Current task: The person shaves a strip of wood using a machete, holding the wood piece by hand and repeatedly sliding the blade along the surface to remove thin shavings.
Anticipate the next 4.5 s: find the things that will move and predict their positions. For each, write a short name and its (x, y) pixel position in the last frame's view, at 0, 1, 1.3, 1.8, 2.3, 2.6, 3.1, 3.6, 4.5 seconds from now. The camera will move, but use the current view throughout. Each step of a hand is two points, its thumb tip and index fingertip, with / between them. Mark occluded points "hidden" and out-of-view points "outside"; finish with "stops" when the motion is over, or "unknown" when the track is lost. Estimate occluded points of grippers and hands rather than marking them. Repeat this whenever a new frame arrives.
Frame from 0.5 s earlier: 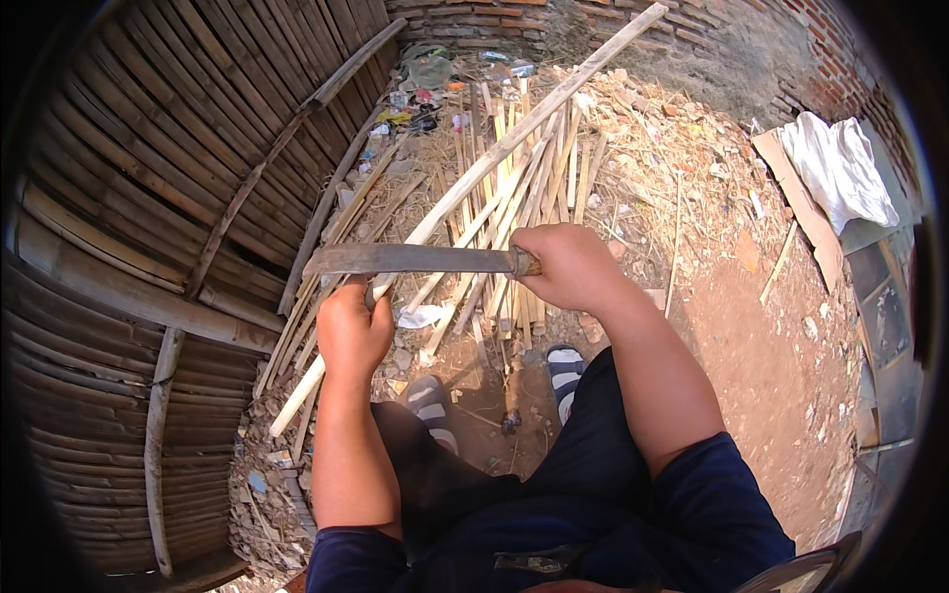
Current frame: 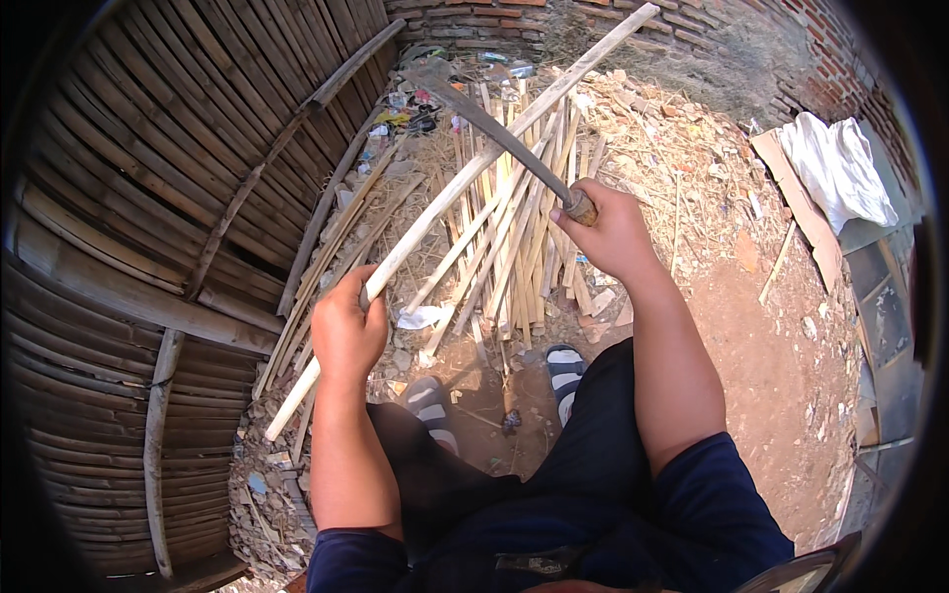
machete with wooden handle: (512, 145) (435, 231) (425, 261) (421, 259) (440, 241) (493, 174) (566, 126) (546, 138) (603, 125)
long pale wood strip: (451, 193) (432, 183) (431, 186) (428, 184) (438, 189) (449, 186) (462, 203) (463, 188) (459, 188)
right hand: (552, 217)/(565, 203) (527, 248)/(525, 236) (519, 258)/(516, 248) (516, 259)/(517, 245) (528, 251)/(532, 232) (551, 231)/(562, 218) (582, 199)/(596, 193) (573, 204)/(588, 186) (585, 201)/(599, 200)

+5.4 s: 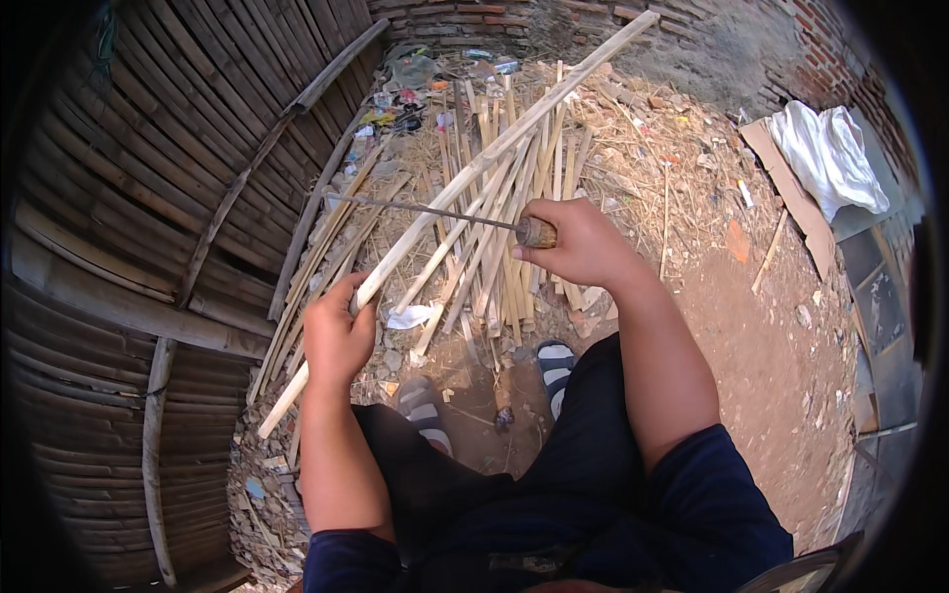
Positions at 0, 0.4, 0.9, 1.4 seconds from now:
machete with wooden handle: (457, 216) (500, 155) (445, 227) (438, 255)
long pale wood strip: (446, 196) (423, 183) (439, 205) (444, 208)
right hand: (519, 252)/(529, 227) (552, 217)/(564, 196) (524, 247)/(528, 221) (515, 269)/(526, 246)

